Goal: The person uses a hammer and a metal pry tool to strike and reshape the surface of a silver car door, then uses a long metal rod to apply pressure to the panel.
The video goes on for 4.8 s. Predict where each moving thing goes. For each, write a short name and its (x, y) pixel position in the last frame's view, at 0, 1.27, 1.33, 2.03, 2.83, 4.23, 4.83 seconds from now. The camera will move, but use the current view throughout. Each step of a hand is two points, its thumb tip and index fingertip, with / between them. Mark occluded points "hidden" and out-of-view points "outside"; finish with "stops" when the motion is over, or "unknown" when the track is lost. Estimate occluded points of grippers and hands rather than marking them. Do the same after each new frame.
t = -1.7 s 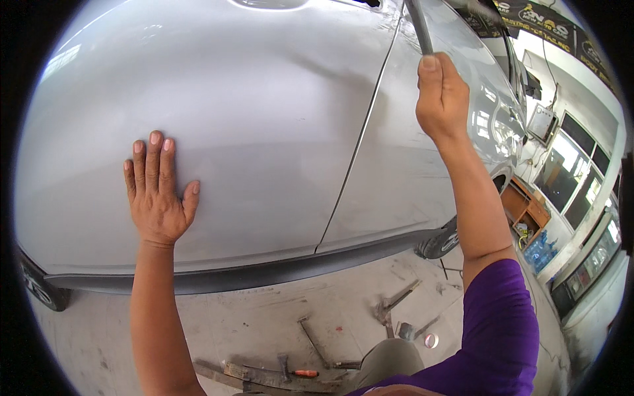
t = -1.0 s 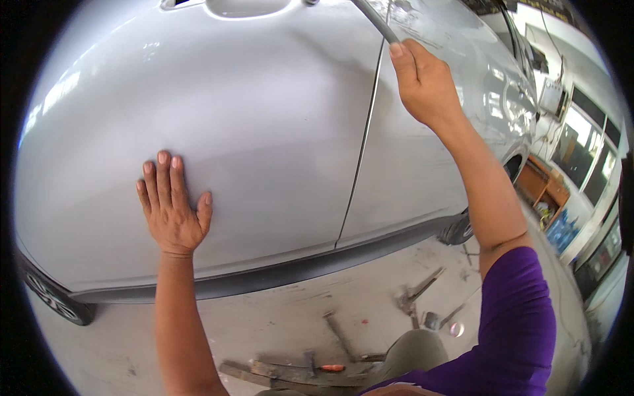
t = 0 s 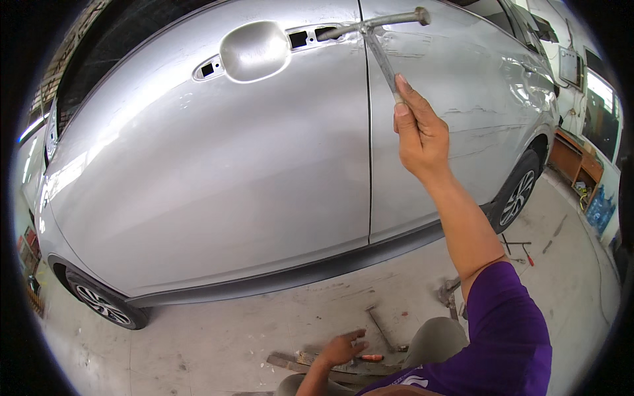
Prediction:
metal body hammer with T-shaped head: (378, 51) (366, 59) (370, 57) (364, 28) (387, 32) (383, 24) (387, 29)
left hand: (365, 345)/(360, 329) (349, 343)/(339, 330) stops
right hand: (400, 109)/(397, 81) (389, 102)/(387, 77) (392, 101)/(390, 77) (387, 57)/(380, 34) (408, 59)/(403, 37) (383, 52)/(381, 27) (402, 69)/(399, 54)

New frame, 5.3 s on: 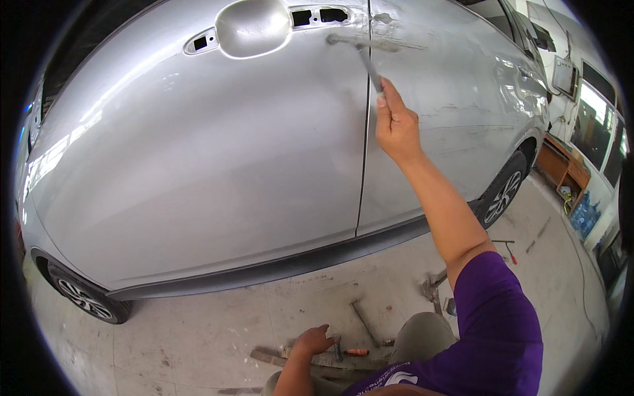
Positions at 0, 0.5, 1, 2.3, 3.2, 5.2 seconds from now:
metal body hammer with T-shaped head: (369, 63) (384, 53) (395, 56) (304, 263) (293, 48) (419, 296)
left hand: (337, 339)/(324, 326) (337, 340)/(325, 326) (334, 342)/(323, 328) (320, 282)/(312, 276) (303, 75)/(282, 62) (370, 241)/(367, 222)
right hand: (386, 97)/(384, 76) (392, 89)/(394, 69) (400, 96)/(399, 78) (371, 330)/(362, 323) (376, 332)/(368, 325) (435, 325)/(430, 326)

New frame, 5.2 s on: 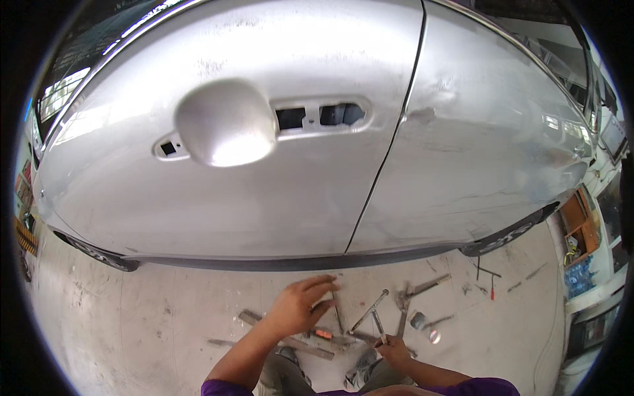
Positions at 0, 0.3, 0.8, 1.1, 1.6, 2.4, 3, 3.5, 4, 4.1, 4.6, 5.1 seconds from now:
metal body hammer with T-shaped head: (377, 320) (412, 361) (437, 383) outside outside outside outside outside (429, 395) (428, 395) outside outside
left hand: (331, 303)/(335, 287) (327, 254)/(323, 212) (384, 175)/(345, 133) (375, 181)/(334, 142) (364, 178)/(332, 162) (317, 169)/(291, 140) (330, 176)/(284, 157) (328, 183)/(307, 198) (325, 176)/(307, 191) (325, 176)/(306, 188) (359, 172)/(332, 146) (374, 161)/(344, 160)
right hand: (379, 349)/(376, 347) (418, 387)/(417, 388) outside outside outside outside outside outside outside outside outside outside

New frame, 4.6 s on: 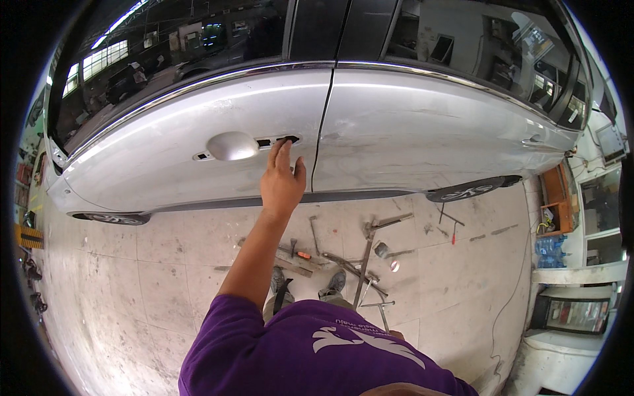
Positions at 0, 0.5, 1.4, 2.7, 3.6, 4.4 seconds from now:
metal body hammer with T-shaped head: (382, 315) (380, 317) (384, 317) (383, 314) (303, 179) (248, 123)
left hand: (301, 159)/(287, 145) (314, 147)/(298, 146) (302, 146)/(291, 148) (277, 150)/(265, 129) (179, 126)/(168, 100) (179, 125)/(167, 97)
right hand: (378, 342)/(380, 342) (379, 340)/(380, 342) (384, 338)/(385, 342) (382, 337)/(384, 339) (304, 225)/(306, 207) (256, 159)/(252, 136)

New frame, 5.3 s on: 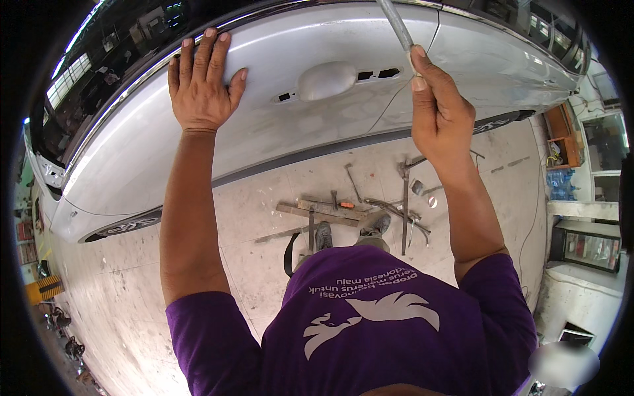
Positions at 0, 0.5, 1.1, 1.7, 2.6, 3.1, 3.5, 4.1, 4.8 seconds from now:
metal body hammer with T-shaped head: (394, 22) (367, 24) (409, 29) (365, 25) (378, 15) (395, 26) (396, 24) (352, 27) (396, 32)
right hand: (411, 80)/(404, 55) (410, 78)/(399, 52) (421, 82)/(414, 58) (402, 83)/(395, 59) (405, 78)/(397, 55) (416, 86)/(408, 62) (417, 84)/(411, 62) (395, 84)/(385, 59) (423, 95)/(419, 69)

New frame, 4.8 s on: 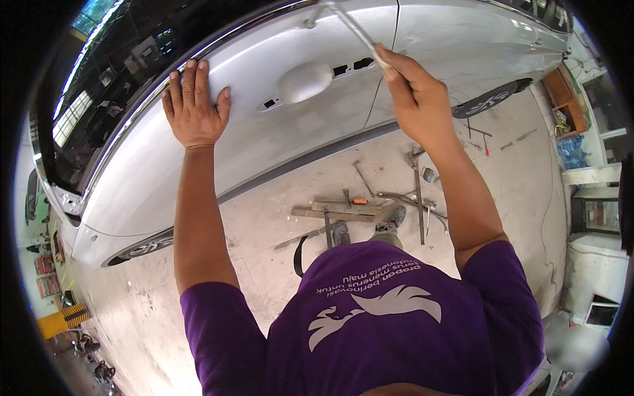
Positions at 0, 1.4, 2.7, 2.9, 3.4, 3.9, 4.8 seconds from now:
metal body hammer with T-shaped head: (352, 25) (358, 48) (413, 231) (406, 201) (370, 113) (349, 83) (422, 281)
left hand: (227, 86)/(203, 60) (219, 97)/(203, 68) (310, 80)/(311, 40) (295, 79)/(302, 40) (256, 82)/(251, 46) (254, 84)/(249, 48) (256, 76)/(243, 43)
right hand: (392, 78)/(382, 54) (399, 102)/(392, 78) (414, 245)/(411, 251) (409, 217)/(403, 218) (384, 140)/(380, 133) (363, 106)/(359, 109) (414, 287)/(410, 290)

